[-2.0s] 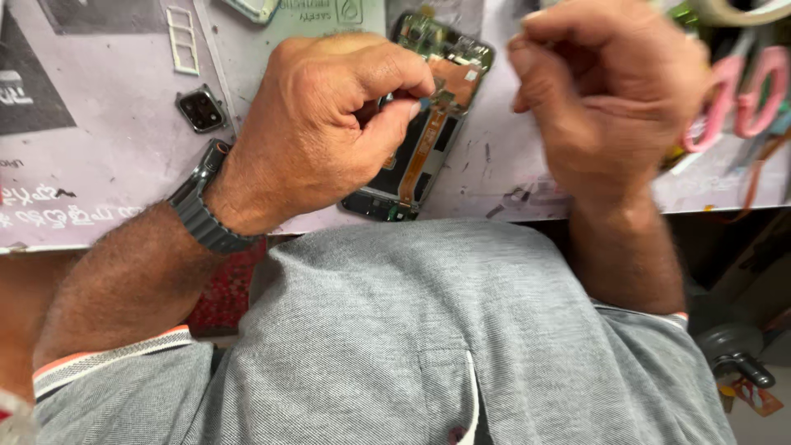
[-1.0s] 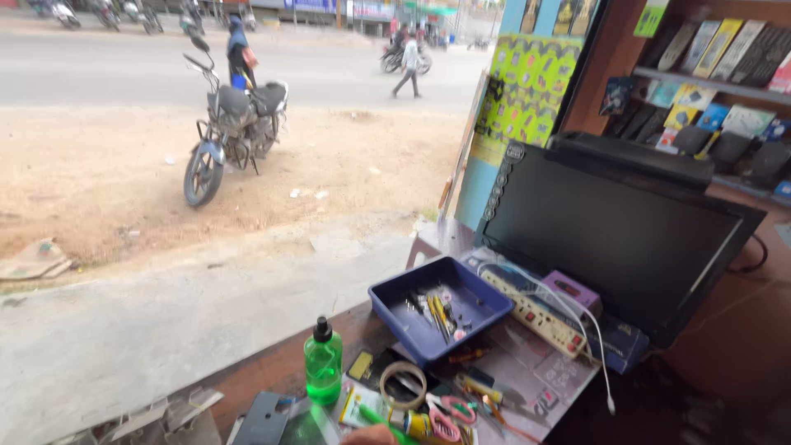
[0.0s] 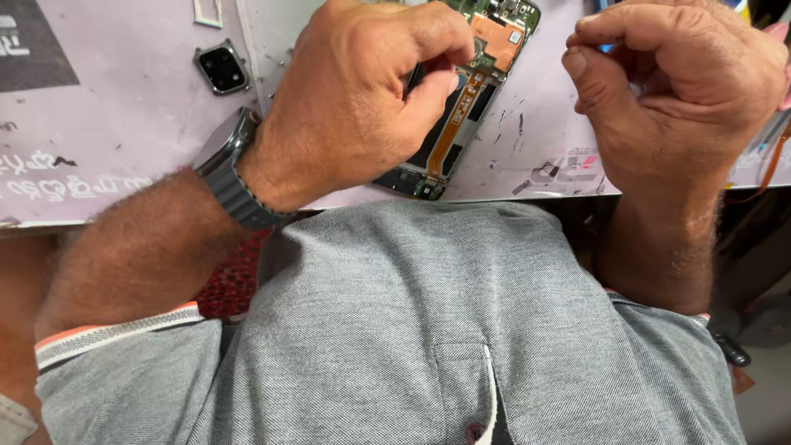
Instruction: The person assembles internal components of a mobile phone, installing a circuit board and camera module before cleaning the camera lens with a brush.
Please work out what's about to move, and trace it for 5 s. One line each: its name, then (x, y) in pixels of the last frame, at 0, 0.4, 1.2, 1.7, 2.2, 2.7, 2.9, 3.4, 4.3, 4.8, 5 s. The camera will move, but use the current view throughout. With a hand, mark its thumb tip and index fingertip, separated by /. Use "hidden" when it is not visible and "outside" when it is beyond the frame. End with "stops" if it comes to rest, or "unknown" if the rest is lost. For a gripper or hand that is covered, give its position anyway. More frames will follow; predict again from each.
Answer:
left hand: (450, 71)/(452, 56) (439, 78)/(446, 44) (445, 82)/(443, 48) (447, 78)/(446, 63) (444, 73)/(447, 57) (446, 86)/(444, 50) (443, 90)/(441, 54) (439, 105)/(427, 77) (436, 125)/(410, 60) (446, 177)/(399, 76) (446, 171)/(396, 70)
right hand: (589, 51)/(592, 39) (544, 78)/(563, 67) (524, 91)/(543, 83) (514, 95)/(531, 86) (488, 117)/(488, 100) (484, 117)/(484, 95) (484, 116)/(483, 96) (483, 114)/(483, 96) (493, 109)/(486, 91) stops

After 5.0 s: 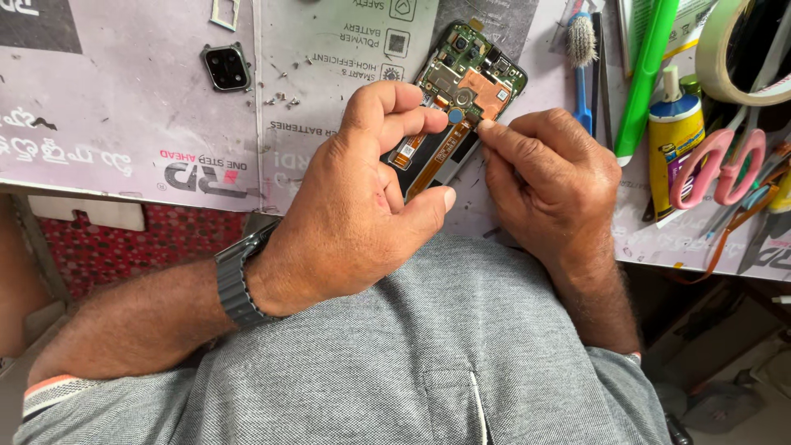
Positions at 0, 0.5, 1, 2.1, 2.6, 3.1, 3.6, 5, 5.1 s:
left hand: (443, 199)/(409, 95) (448, 138)/(461, 114) (474, 121)/(475, 101) (464, 135)/(458, 120) (474, 117)/(455, 109) (473, 114)/(453, 102) (469, 113)/(452, 94) (462, 82)/(461, 74) (458, 80)/(458, 72)
right hand: (488, 142)/(491, 130) (489, 141)/(490, 120) (497, 143)/(499, 116) (503, 132)/(514, 109) (499, 136)/(512, 113) (491, 143)/(494, 128) (489, 147)/(498, 132) (486, 153)/(486, 129) (484, 152)/(486, 130)

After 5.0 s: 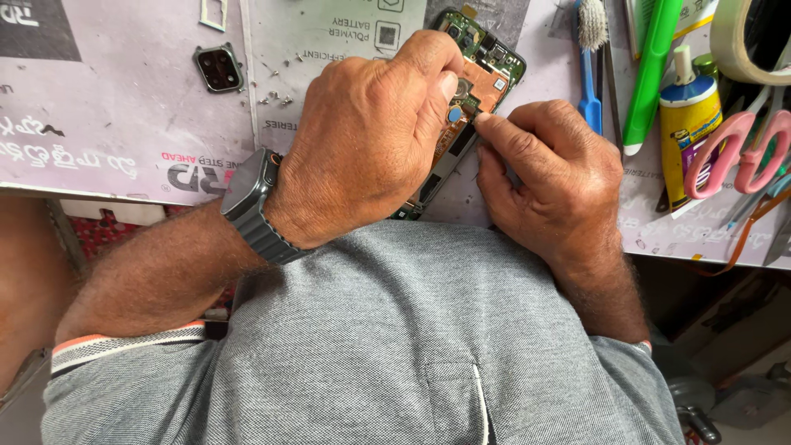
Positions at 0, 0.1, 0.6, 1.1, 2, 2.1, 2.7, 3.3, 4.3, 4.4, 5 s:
round blue fingerprint sensor with flex cable: (455, 114) (453, 116) (453, 112) (454, 114) (456, 117) (457, 111) (393, 91) (316, 68) (377, 58) stops
black square camera lens cover: (219, 69) (219, 69) (219, 69) (219, 69) (219, 69) (219, 69) (219, 69) (219, 69) (219, 69) (244, 87) (247, 119)
left hand: (457, 73)/(457, 65) (453, 71)/(453, 63) (451, 80)/(454, 74) (460, 112)/(450, 89) (437, 101)/(446, 77) (435, 100)/(448, 74) (436, 96)/(436, 79) (283, 75)/(290, 66) (226, 118)/(196, 93) (235, 116)/(203, 84) (235, 127)/(216, 105)
right hand: (486, 146)/(484, 121) (484, 145)/(485, 122) (486, 145)/(484, 122) (485, 150)/(481, 126) (487, 146)/(489, 125) (487, 145)/(488, 120) (564, 254)/(684, 77) (501, 175)/(556, 147) (499, 163)/(539, 141) (504, 166)/(544, 147) (504, 173)/(547, 159)

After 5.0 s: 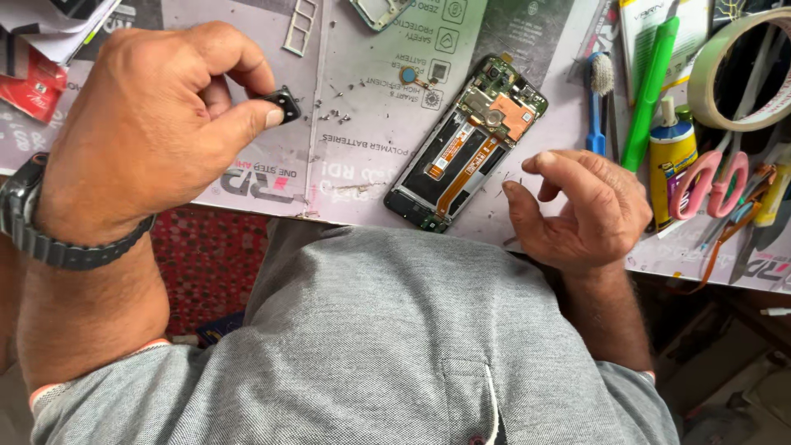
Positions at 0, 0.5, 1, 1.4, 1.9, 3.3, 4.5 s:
black square camera lens cover: (282, 106) (366, 113) (413, 111) (487, 109) (477, 99) hidden (444, 128)
blue toothbrush: (596, 124) (596, 124) (596, 124) (596, 124) hidden (558, 110) (669, 112)
left hand: (275, 109)/(262, 88) (356, 101)/(351, 84) (391, 120)/(399, 50) (470, 129)/(486, 75) (454, 86)/(464, 88) (437, 115)/(430, 102) (431, 107)/(416, 109)
right hand: (507, 170)/(548, 154) (434, 161)/(435, 107) (428, 126)/(429, 77) (495, 121)/(503, 90) (520, 109)/(539, 92) (568, 155)/(593, 123) (652, 173)/(673, 135)

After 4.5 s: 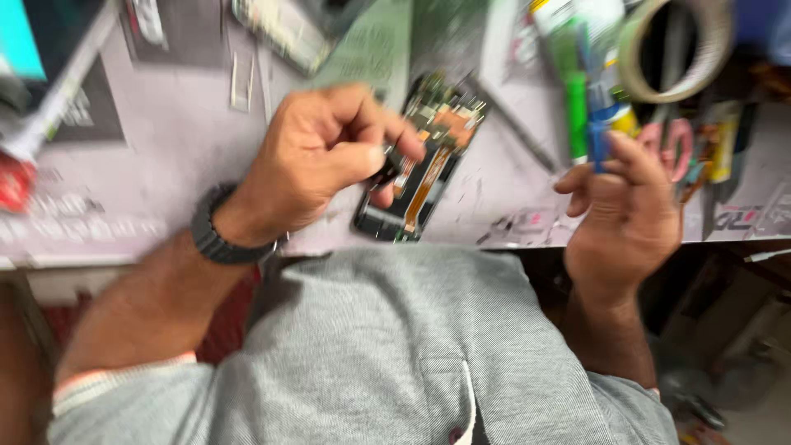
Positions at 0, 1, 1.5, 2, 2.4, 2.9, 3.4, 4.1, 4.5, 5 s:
black square camera lens cover: (388, 166) outside outside hidden hidden hidden hidden hidden hidden hidden
blue toothbrush: (597, 117) (680, 77) (672, 72) (668, 84) (665, 42) (644, 187) (561, 214) (537, 218) (540, 205) (550, 205)
left hand: (376, 149)/(363, 153) outside outside unknown
right hand: (599, 175)/(615, 136) (720, 176)/(788, 72) (711, 175)/(769, 74) (715, 191)/(777, 81) (678, 158)/(753, 56) (672, 274)/(729, 236) (574, 263)/(587, 253) (545, 245)/(539, 233) (536, 229)/(533, 213) (544, 226)/(540, 212)

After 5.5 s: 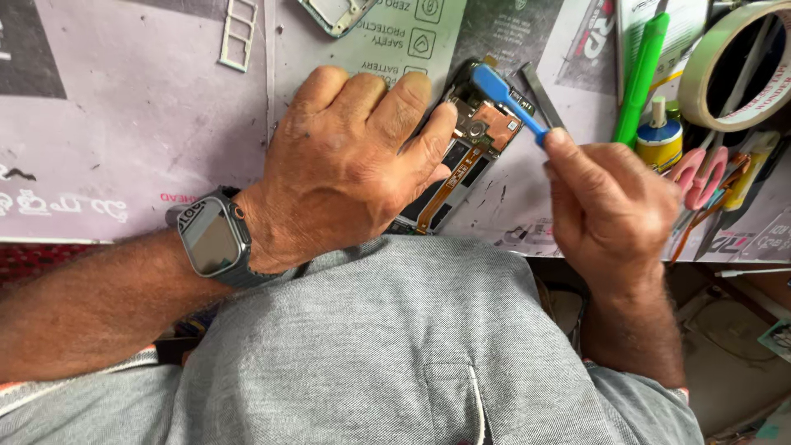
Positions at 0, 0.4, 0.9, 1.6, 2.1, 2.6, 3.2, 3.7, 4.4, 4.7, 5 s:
black square camera lens cover: hidden hidden hidden hidden hidden (350, 62) (400, 87) (433, 99) (381, 82) (361, 70) (369, 71)
blue toothbrush: (538, 131) (555, 137) (549, 135) (531, 135) (526, 142) (506, 139) (465, 135) (571, 83) (561, 168) (439, 138) (421, 156)
left hand: (447, 177)/(449, 108) (446, 179)/(449, 107) (444, 176)/(449, 104) (440, 175)/(443, 105) (444, 170)/(446, 102) (386, 107)/(417, 43) (352, 22)/(438, 4) (411, 92)/(456, 30) outside/(421, 70) outside/(417, 61) outside/(418, 86)
right hand: (554, 154)/(556, 135) (565, 160)/(573, 143) (557, 159)/(566, 138) (547, 151)/(555, 126) (535, 158)/(536, 135) (532, 163)/(528, 140) (483, 172)/(488, 148) (457, 117)/(541, 50) (527, 191)/(556, 126) (452, 184)/(462, 156) (444, 183)/(449, 155)

